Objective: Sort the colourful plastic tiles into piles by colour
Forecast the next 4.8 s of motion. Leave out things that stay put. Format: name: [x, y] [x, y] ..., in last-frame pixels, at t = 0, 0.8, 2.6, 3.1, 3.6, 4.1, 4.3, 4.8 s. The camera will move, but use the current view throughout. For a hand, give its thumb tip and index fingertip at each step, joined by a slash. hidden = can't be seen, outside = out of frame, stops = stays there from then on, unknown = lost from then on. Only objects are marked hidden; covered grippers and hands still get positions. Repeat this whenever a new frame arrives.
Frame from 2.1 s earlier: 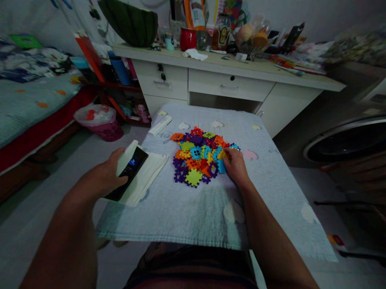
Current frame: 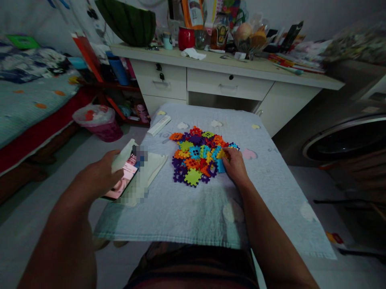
folded white paper sheet: [136, 170] [135, 169] hidden [139, 168] [145, 165] [144, 162] [133, 177] [133, 177]
yellow plastic tile: [221, 153] [221, 154] [221, 154] [221, 155] [221, 155] [222, 156] [224, 153] [235, 141]
left hand: [123, 169]/[118, 153] [113, 165]/[119, 154] unknown
right hand: [224, 157]/[221, 149] [224, 158]/[221, 150] [224, 158]/[221, 150] [224, 158]/[222, 149] [225, 158]/[222, 150] [227, 157]/[224, 152] [230, 154]/[230, 151] [240, 141]/[243, 137]

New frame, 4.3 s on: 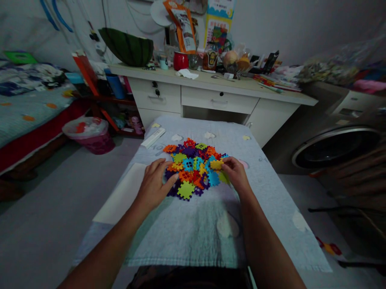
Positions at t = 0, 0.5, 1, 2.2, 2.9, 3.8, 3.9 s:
yellow plastic tile: [217, 165] [227, 152] [235, 137] stops
yellow plastic tile: hidden [225, 164] [225, 164] [225, 164] [225, 165] [236, 135] [236, 135]
left hand: [175, 174]/[172, 164] [182, 149]/[178, 146] [186, 149]/[183, 146] stops
right hand: [222, 165]/[222, 163] [231, 152]/[234, 148] [237, 139]/[239, 136] [233, 142]/[233, 138] [227, 162]/[223, 160] [241, 137]/[241, 134] [240, 137]/[240, 134]

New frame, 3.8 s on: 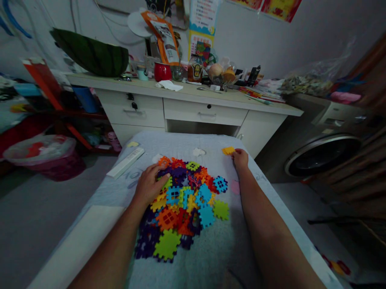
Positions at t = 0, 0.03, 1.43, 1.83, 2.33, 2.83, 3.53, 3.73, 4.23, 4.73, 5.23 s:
orange plastic tile: [202, 172] [202, 172] [202, 172] [201, 174] [233, 161] [235, 163] stops
green window tile: [192, 166] [192, 166] [192, 166] [192, 166] [192, 166] [192, 166] [198, 163] [197, 164] [204, 158] [238, 170] [243, 182]
right hand: [234, 152]/[233, 149] [234, 153]/[233, 149] [205, 169]/[202, 165] [205, 180]/[201, 170] [234, 165]/[231, 157] [235, 169]/[233, 162] [198, 168]/[197, 161] [199, 169]/[197, 163] [206, 166]/[205, 158] [241, 176]/[236, 165] [245, 188]/[241, 178]

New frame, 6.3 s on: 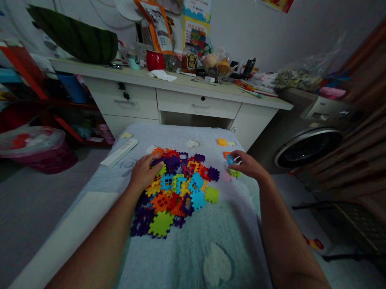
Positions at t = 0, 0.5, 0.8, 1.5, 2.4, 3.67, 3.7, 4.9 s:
blue window tile: [232, 160] [243, 176] [240, 188] hidden hidden [245, 190] stops
solid purple tile: [199, 158] [199, 158] [199, 158] [199, 158] [208, 149] [192, 142] stops
purple plastic tile: [213, 173] [213, 173] [213, 173] [213, 173] [213, 173] [213, 173] [213, 173] [199, 140]
right hand: [230, 166]/[229, 157] [244, 185]/[238, 173] [242, 199]/[235, 183] [226, 184]/[222, 174] [209, 148]/[212, 144] [203, 147]/[199, 143] [203, 147]/[200, 142] [202, 144]/[202, 138]

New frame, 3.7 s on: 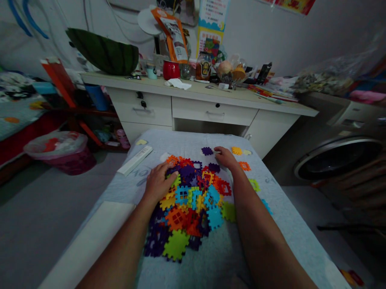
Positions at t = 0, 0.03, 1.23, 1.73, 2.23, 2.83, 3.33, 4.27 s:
purple plastic tile: [214, 168] [214, 168] [214, 148] [208, 150] stops
purple frame tile: [197, 165] [197, 165] [197, 165] [197, 165] [197, 165] [200, 161] [216, 147] [210, 148]
right hand: [217, 156]/[213, 151] [217, 156]/[214, 151] [216, 152]/[216, 147] [213, 157]/[208, 151] [208, 157]/[205, 154] [203, 161]/[205, 158] [220, 151]/[220, 148] [191, 177]/[186, 168]

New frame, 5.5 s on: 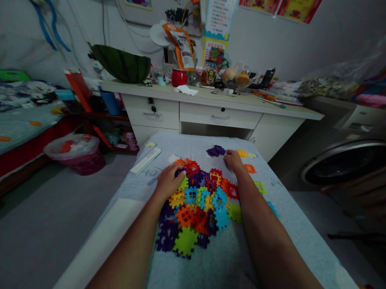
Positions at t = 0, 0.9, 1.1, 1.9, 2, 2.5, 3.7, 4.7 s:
purple frame tile: [203, 175] [204, 171] [204, 160] [214, 153] [215, 153] [207, 153] stops
right hand: [223, 156]/[223, 153] [206, 174]/[203, 169] [208, 161]/[210, 158] [216, 154]/[219, 150] [217, 155]/[219, 149] [209, 159]/[207, 157] [225, 149]/[226, 149] [210, 167]/[211, 168]

